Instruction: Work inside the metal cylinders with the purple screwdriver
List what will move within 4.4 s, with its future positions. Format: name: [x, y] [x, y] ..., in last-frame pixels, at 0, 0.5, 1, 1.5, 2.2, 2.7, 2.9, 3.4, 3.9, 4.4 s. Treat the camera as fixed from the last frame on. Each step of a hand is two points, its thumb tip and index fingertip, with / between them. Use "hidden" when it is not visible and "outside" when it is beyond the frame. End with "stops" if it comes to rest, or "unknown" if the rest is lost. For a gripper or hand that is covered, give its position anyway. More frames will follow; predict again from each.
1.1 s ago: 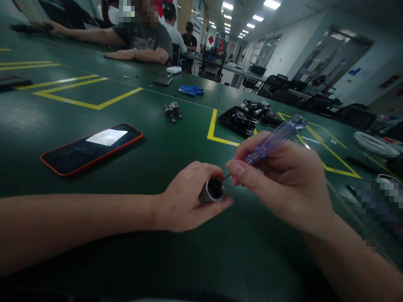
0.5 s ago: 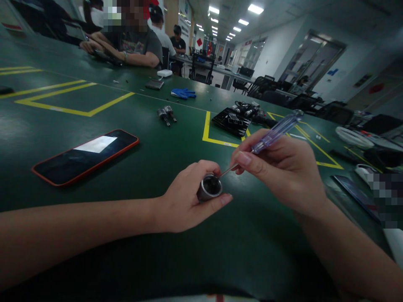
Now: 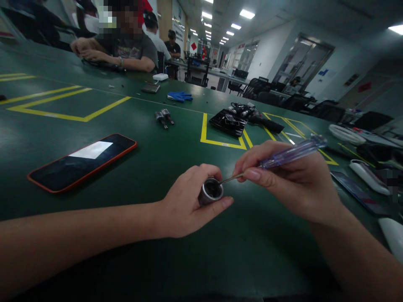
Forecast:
hollow metal cylinder: [210, 191] [213, 195] [213, 197] [216, 207] [219, 212] [220, 211] [221, 210] [221, 208] [219, 211] [222, 217]
purple-handled screwdriver: [276, 161] [277, 176] [283, 180] [304, 227] [319, 251] [300, 282] [270, 295] [271, 296] [289, 221] [290, 218]
left hand: [226, 198]/[220, 181] [228, 203]/[224, 186] [228, 205]/[224, 189] [230, 215]/[224, 202] [231, 219]/[228, 204] [228, 217]/[228, 204] [229, 214]/[227, 201] [230, 210]/[226, 198] [228, 212]/[227, 202] [231, 218]/[228, 208]
right hand: [244, 175]/[244, 178] [246, 190]/[246, 190] [249, 193]/[246, 193] [251, 224]/[249, 223] [262, 238]/[267, 233] [249, 242]/[243, 246] [242, 253]/[235, 256] [241, 256]/[237, 256] [258, 216]/[257, 216] [260, 219]/[259, 219]

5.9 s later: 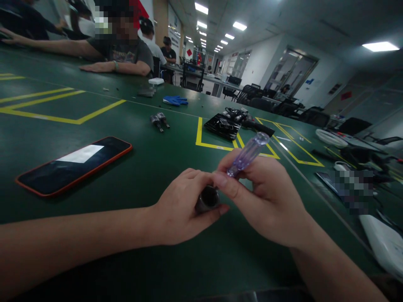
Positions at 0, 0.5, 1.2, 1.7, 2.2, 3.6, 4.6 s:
hollow metal cylinder: [208, 199] [208, 203] [208, 203] [208, 205] stops
purple-handled screwdriver: [242, 161] [256, 169] [266, 181] [273, 185] [269, 186] [279, 190] [279, 202]
left hand: [223, 206]/[218, 189] [223, 210]/[220, 195] [222, 210]/[217, 195] stops
right hand: [217, 176]/[220, 185] [224, 186]/[223, 193] [233, 196]/[229, 197] [239, 196]/[237, 198] [238, 197]/[235, 198] [239, 204]/[236, 207] [235, 206]/[235, 204]

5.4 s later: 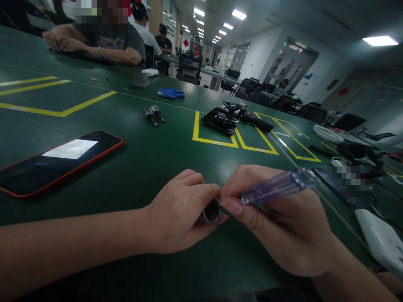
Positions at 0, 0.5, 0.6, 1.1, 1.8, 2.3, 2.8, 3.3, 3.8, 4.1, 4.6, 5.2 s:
hollow metal cylinder: [210, 211] [209, 206] [209, 205] [206, 204] [205, 203] [206, 204] [207, 207] [207, 206] [207, 204] [207, 205] stops
purple-handled screwdriver: [268, 190] [295, 209] [285, 199] [265, 175] [281, 186] [295, 193] [290, 209] [285, 204] [285, 199] [287, 195] [290, 200] [283, 199]
left hand: [221, 215]/[217, 205] [222, 213]/[216, 198] [222, 213]/[216, 198] [220, 211]/[215, 197] [219, 209]/[213, 197] [220, 210]/[213, 197] [221, 213]/[214, 200] stops
right hand: [225, 208]/[223, 212] [239, 212]/[238, 209] [234, 207]/[232, 204] [226, 196]/[226, 200] [242, 198]/[241, 199] [246, 203]/[243, 202] [240, 218]/[237, 215] [234, 209]/[231, 207] [238, 206]/[233, 205] [239, 202]/[236, 204] [242, 207]/[239, 207] [240, 208]/[237, 209]

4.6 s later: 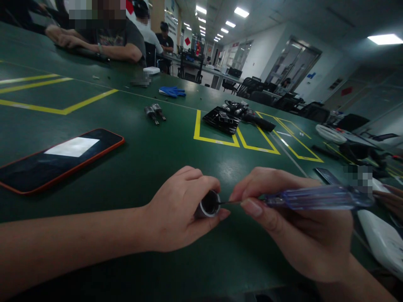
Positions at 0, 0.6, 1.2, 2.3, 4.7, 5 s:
hollow metal cylinder: [208, 205] [209, 206] [209, 209] [188, 160] [183, 131] [186, 135]
purple-handled screwdriver: [295, 200] [287, 198] [284, 202] [271, 176] hidden [250, 153]
left hand: [224, 211]/[216, 199] [224, 213]/[217, 198] [223, 214]/[216, 201] [198, 166]/[195, 157] [192, 134]/[180, 130] [195, 139]/[186, 132]
right hand: [245, 206]/[242, 206] [242, 207]/[240, 208] [239, 210]/[236, 211] [255, 174]/[250, 167] unknown

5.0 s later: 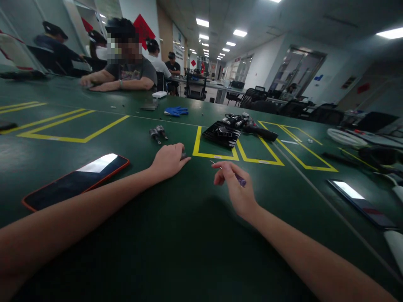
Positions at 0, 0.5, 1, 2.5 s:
hollow metal cylinder: [183, 155] [187, 189] [188, 200] [191, 214]
purple-handled screwdriver: [234, 175] [237, 205] [225, 229] [228, 227]
left hand: [191, 159]/[183, 152] [194, 197]/[195, 184] [201, 207]/[196, 200] [200, 217]/[197, 216]
right hand: [222, 165]/[213, 170] [226, 206]/[229, 204] [220, 243]/[214, 235] [218, 231]/[213, 236]

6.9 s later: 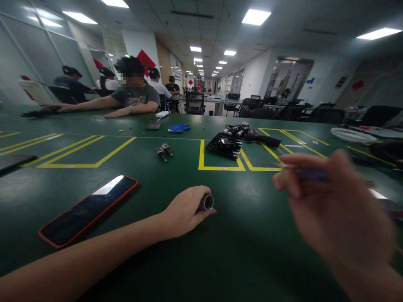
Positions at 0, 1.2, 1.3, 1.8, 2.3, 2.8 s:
hollow metal cylinder: [207, 202] [203, 217] stops
purple-handled screwdriver: hidden [248, 242] [248, 246] [254, 232] [249, 245] [245, 225]
left hand: [213, 211]/[210, 200] [220, 219]/[209, 220] stops

